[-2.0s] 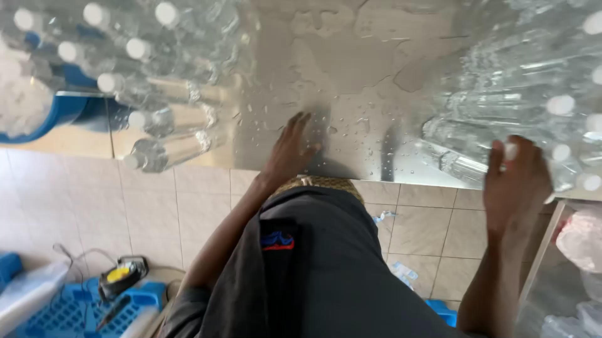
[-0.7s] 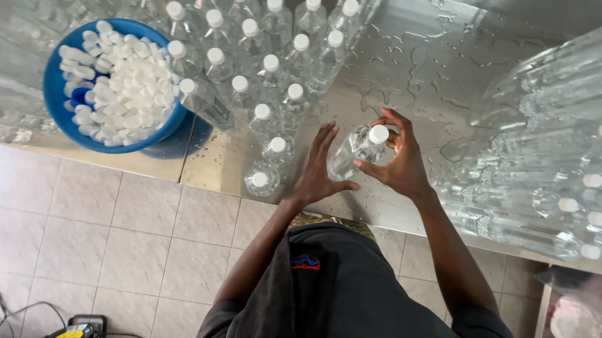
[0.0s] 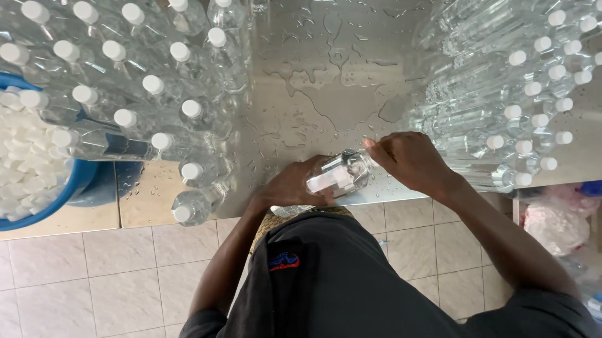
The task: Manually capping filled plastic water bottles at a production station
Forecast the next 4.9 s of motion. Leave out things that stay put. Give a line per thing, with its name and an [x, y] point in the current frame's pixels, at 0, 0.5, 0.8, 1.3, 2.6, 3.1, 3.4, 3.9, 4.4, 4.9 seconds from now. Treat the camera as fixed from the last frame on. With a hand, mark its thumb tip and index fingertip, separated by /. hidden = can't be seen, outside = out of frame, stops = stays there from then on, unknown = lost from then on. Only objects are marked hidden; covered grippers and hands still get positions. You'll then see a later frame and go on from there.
clear water bottle with white cap: [329, 180] [323, 190] [318, 221] [323, 167] [410, 75] stops
clear water bottle with white cap: hidden hidden hidden hidden outside [274, 39] [300, 131] [317, 162] [322, 165] [330, 185]
left hand: [332, 201]/[335, 158] [315, 218]/[331, 181] [298, 231]/[328, 201] [335, 179]/[338, 141] [287, 185]/[273, 161] [289, 162]/[271, 137] [315, 176]/[292, 108] [328, 185]/[318, 134] [330, 191]/[327, 138] [328, 201]/[338, 157]
right hand: [367, 144]/[396, 170] [380, 182]/[372, 160] [380, 240]/[377, 202] [373, 146]/[384, 164] outside [275, 55]/outside [306, 157]/[299, 93] [348, 159]/[362, 144] [352, 168]/[344, 144] [377, 180]/[389, 153]

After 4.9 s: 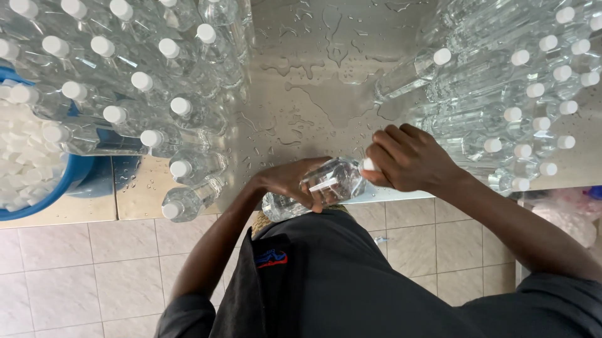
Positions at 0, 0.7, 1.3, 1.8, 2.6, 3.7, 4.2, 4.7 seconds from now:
clear water bottle with white cap: [318, 188] [326, 170] [344, 95] [362, 71] stops
clear water bottle with white cap: [220, 62] [220, 62] [220, 62] [220, 62] [269, 126] [271, 125] [274, 128] [308, 124]
left hand: [317, 203]/[331, 157] [338, 181]/[347, 145] [326, 136]/[309, 95] [269, 179]/[254, 162] [288, 141]/[256, 102] [280, 146]/[263, 103] [293, 136]/[268, 107] [346, 116]/[326, 96]
right hand: [363, 184]/[378, 157] [369, 150]/[384, 165] [348, 87]/[361, 79] [236, 46]/[239, 16] [264, 144]/[259, 121] [278, 128]/[262, 116] [276, 121]/[300, 116] [351, 99]/[361, 131]

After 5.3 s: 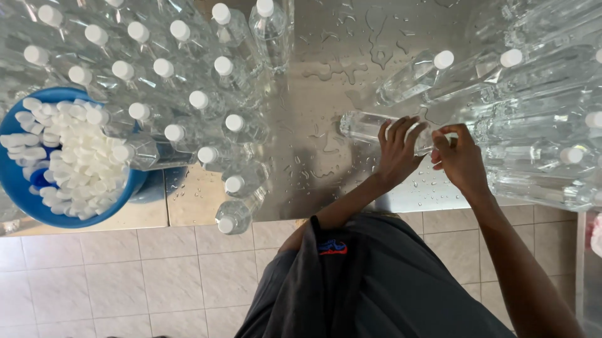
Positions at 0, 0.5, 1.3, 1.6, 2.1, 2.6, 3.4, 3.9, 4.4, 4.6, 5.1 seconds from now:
clear water bottle with white cap: [388, 131] [431, 100] [462, 80] stops
clear water bottle with white cap: [271, 38] [271, 38] [264, 56] [296, 115] [337, 149] [341, 147] [349, 152] [369, 194] [389, 162] [406, 148] [457, 97]
left hand: [428, 144]/[426, 123] [428, 122]/[394, 75] [320, 138]/[276, 114] [318, 139]/[272, 99] [346, 169]/[332, 130] [349, 173]/[335, 125] [357, 178]/[359, 136] [366, 188]/[388, 170] [396, 168]/[405, 153] [423, 167]/[423, 126] [451, 130]/[437, 62]
right hand: [433, 134]/[439, 137] [444, 97]/[470, 80] [253, 45]/[259, 23] [292, 108]/[298, 92] [354, 159]/[344, 142] [336, 149]/[361, 138] [373, 134]/[391, 118] [437, 167]/[443, 175] [443, 152]/[446, 169] [457, 137]/[459, 132] [469, 89]/[486, 80]

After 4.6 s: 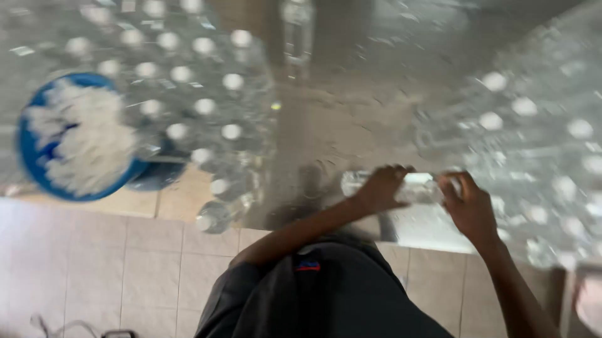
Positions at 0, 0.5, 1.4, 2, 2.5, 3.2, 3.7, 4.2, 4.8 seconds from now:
clear water bottle with white cap: [395, 187] [451, 144] hidden hidden hidden hidden hidden hidden hidden
clear water bottle with white cap: [297, 28] [297, 28] [297, 28] [296, 86] [325, 177] [347, 173] [328, 183] [331, 180] [337, 187]
left hand: [409, 208]/[413, 169] [438, 178]/[432, 114] [388, 180]/[358, 136] [313, 221]/[282, 183] [316, 212]/[306, 156] [339, 204]/[332, 161] [334, 203]/[327, 165] [327, 203]/[335, 166] [332, 213]/[350, 173]
right hand: [440, 184]/[444, 180] [453, 143]/[470, 137] [313, 90]/[318, 43] [292, 93]/[305, 57] unknown

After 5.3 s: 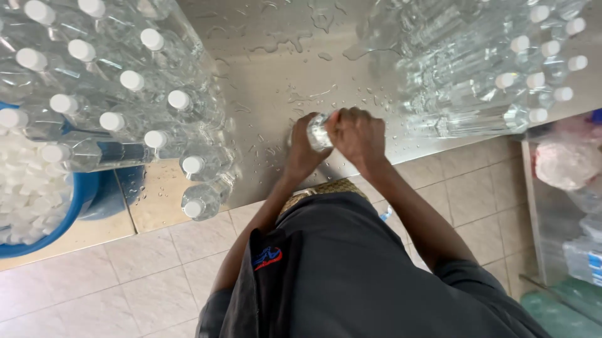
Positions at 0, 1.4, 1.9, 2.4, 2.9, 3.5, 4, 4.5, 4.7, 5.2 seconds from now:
clear water bottle with white cap: [205, 197] [205, 197] [243, 186] [283, 163] [279, 168] [282, 170] [296, 161] [337, 137] [339, 141] [338, 146]
left hand: [339, 146]/[323, 112] [279, 188]/[268, 197] [265, 180]/[225, 183] [299, 166]/[267, 146] [298, 167]/[267, 146] [295, 177]/[272, 139] [308, 167]/[282, 140] [328, 148]/[325, 126] [328, 146]/[331, 137] [312, 171]/[294, 144]

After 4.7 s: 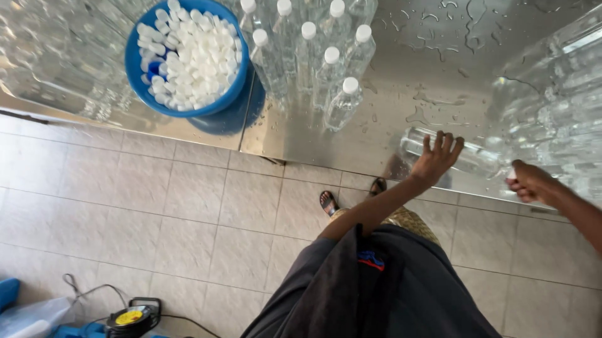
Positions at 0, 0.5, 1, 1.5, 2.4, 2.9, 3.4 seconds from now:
clear water bottle with white cap: [455, 152] [473, 140] [560, 115] [590, 95] hidden hidden hidden
clear water bottle with white cap: [343, 105] [343, 105] [344, 108] [421, 95] [433, 87] [439, 81] [434, 84]
left hand: [442, 152]/[457, 139] [425, 162]/[420, 131] [363, 120]/[323, 105] [422, 111]/[410, 85] [438, 111]/[422, 72] [438, 110]/[433, 70] [430, 112]/[430, 75]
right hand: [514, 165]/[508, 178] [510, 132]/[524, 128] [585, 117]/outside [516, 102]/[521, 93] [464, 107]/[471, 84] [455, 74]/[467, 66] [465, 81]/[453, 66]

